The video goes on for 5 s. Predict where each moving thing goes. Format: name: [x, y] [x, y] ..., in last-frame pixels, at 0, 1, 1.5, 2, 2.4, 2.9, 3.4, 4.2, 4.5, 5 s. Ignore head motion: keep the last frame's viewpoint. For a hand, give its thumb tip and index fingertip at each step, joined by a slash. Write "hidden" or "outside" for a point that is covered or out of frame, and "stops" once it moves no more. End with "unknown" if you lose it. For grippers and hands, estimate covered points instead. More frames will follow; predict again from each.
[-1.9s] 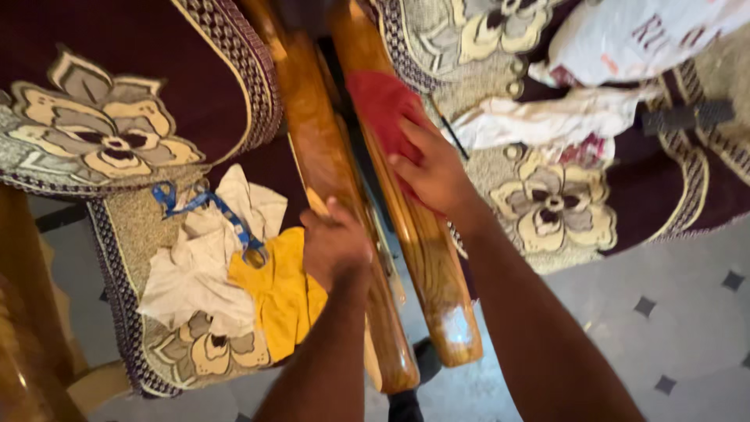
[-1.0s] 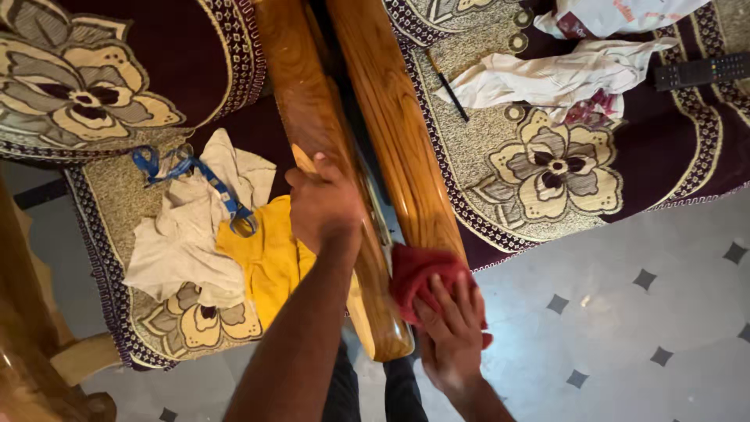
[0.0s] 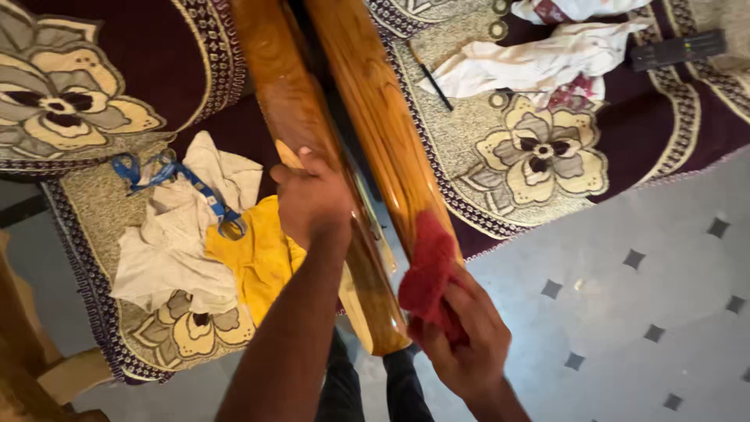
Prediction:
red cloth: [429, 275] [377, 108] [347, 46] outside outside outside outside outside outside outside
left hand: [303, 149]/[291, 179] [306, 150]/[296, 178] [311, 149]/[270, 141] [260, 71]/[290, 113] [261, 75]/[281, 115] [257, 72]/[279, 112] [259, 77]/[273, 107] outside outside outside
right hand: [429, 318]/[439, 286] [361, 164]/[376, 113] [337, 105]/[343, 49] [302, 35]/outside outside outside outside outside outside outside

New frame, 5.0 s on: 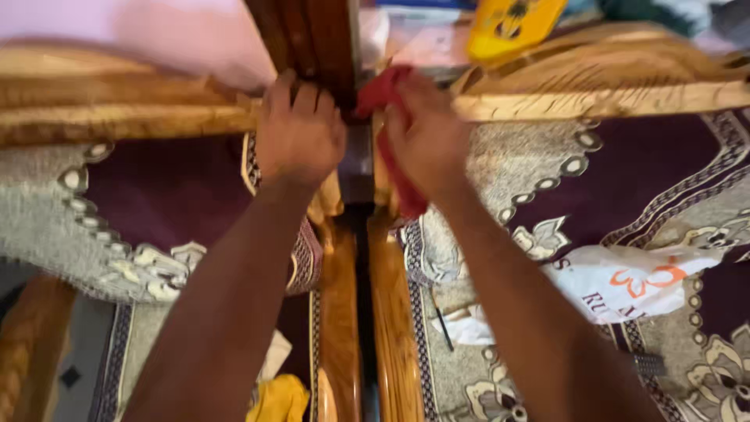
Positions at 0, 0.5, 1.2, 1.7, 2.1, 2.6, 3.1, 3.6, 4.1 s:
red cloth: [387, 105] [441, 112] [450, 95] [455, 91] [640, 61] [569, 81] [510, 85] [621, 108] [563, 85]
right hand: [401, 109]/[401, 89] [455, 123]/[442, 102] [485, 109]/[467, 89] [463, 121]/[444, 95] [642, 83]/[662, 49] [533, 70]/[544, 90] [475, 63]/[507, 95] [716, 50]/[679, 90] [555, 50]/[566, 104]

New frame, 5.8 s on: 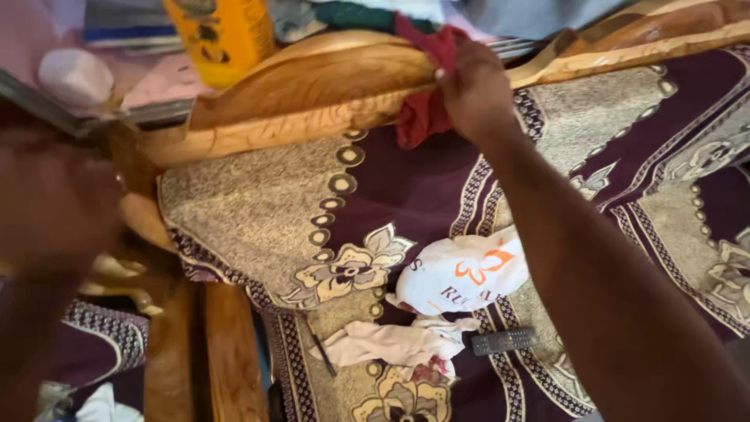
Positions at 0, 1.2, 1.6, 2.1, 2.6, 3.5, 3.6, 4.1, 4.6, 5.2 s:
red cloth: [428, 88] [431, 79] [501, 54] [517, 58] [508, 76] [583, 42] [645, 36] [610, 62] [574, 79] [625, 35]
left hand: [98, 181]/[94, 153] [402, 70]/[392, 52] [417, 78]/[401, 49] [416, 76]/[401, 50] [418, 75]/[402, 48] [418, 75]/[402, 47] [416, 77]/[399, 49] [415, 78]/[398, 50] [415, 79]/[399, 50] [389, 88]/[371, 57]
right hand: [442, 73]/[453, 53] [396, 132]/[415, 93] [485, 80]/[491, 74] [527, 87]/[537, 70] [530, 104]/[519, 91] [590, 61]/[601, 42] [658, 33]/[675, 14] [555, 77]/[567, 48] [534, 65]/[570, 51] [657, 45]/[638, 12]

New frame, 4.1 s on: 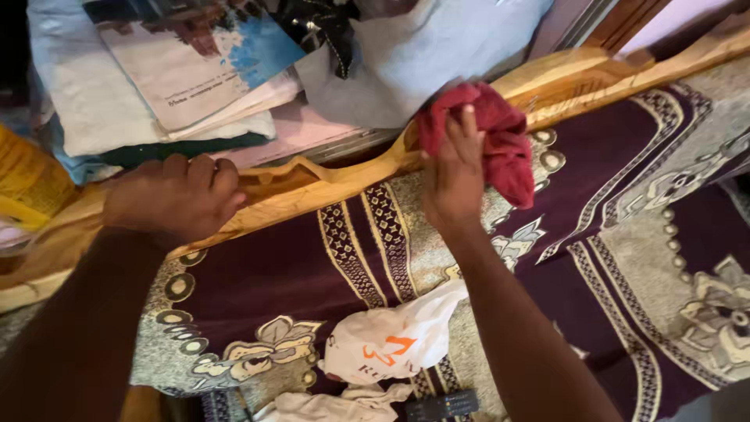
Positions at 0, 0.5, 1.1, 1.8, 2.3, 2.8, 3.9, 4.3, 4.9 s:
red cloth: [486, 135] [448, 157] [504, 101] [554, 84] [581, 73] [622, 122] [635, 76] [600, 100] [630, 81]
left hand: [240, 196]/[210, 174] [243, 195]/[216, 171] [231, 198]/[207, 168] [505, 129]/[514, 76] [522, 94]/[521, 60] [526, 95]/[526, 56] [531, 86]/[532, 53] [533, 87]/[534, 54] [505, 101]/[501, 69]
right hand: [430, 154]/[440, 121] [404, 145]/[440, 127] [541, 109]/[513, 77] [588, 93]/[595, 47] [593, 85]/[620, 36] [675, 94]/[661, 86] [634, 57]/[630, 61] [638, 51]/[623, 62] [649, 72]/[645, 43]

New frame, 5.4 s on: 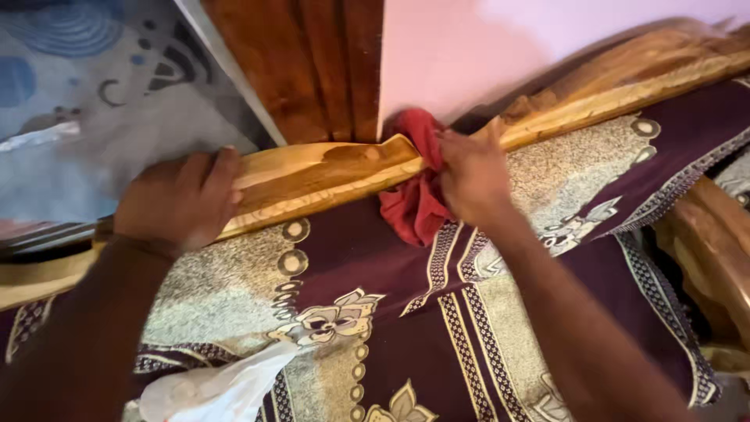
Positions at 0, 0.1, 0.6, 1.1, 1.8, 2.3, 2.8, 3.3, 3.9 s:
red cloth: [418, 182] [412, 174] [480, 157] [461, 159] [521, 103] [650, 79] [654, 98] [671, 93] [605, 124]
left hand: [234, 186]/[228, 155] [239, 185]/[230, 154] [237, 183]/[228, 152] [248, 187]/[222, 155] [455, 168]/[428, 152] [455, 167]/[424, 149] [451, 169]/[420, 153] [453, 168]/[426, 153] [451, 171]/[428, 153]
right hand: [449, 164]/[436, 149] [435, 168]/[422, 137] [484, 161]/[490, 119] [480, 145]/[466, 122] [538, 128]/[533, 86] [701, 58]/[697, 19] [600, 106]/[613, 92] [641, 54]/[676, 66] [534, 113]/[548, 132]

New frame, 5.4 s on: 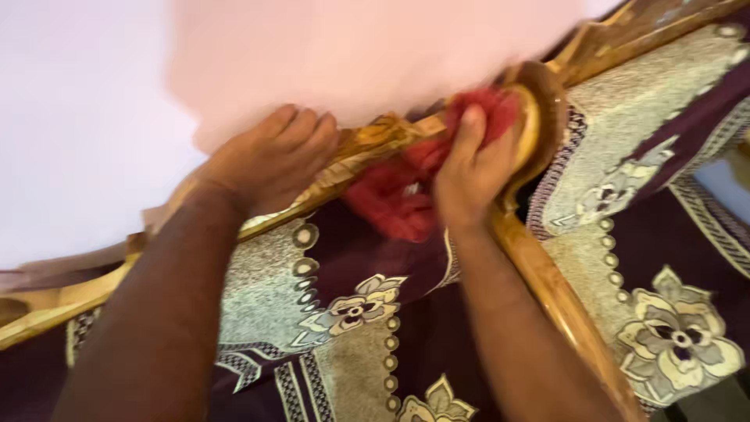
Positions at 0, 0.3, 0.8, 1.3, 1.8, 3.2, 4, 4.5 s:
red cloth: [428, 164] [415, 156] [410, 165] [574, 147] [470, 141] [497, 207] [450, 132] [462, 292]
right hand: [461, 100]/[460, 88] [422, 138]/[423, 110] [398, 190]/[435, 150] [588, 140]/[620, 107] [465, 94]/[474, 94] [509, 191]/[516, 173] [459, 122]/[473, 98] [469, 278]/[464, 267]

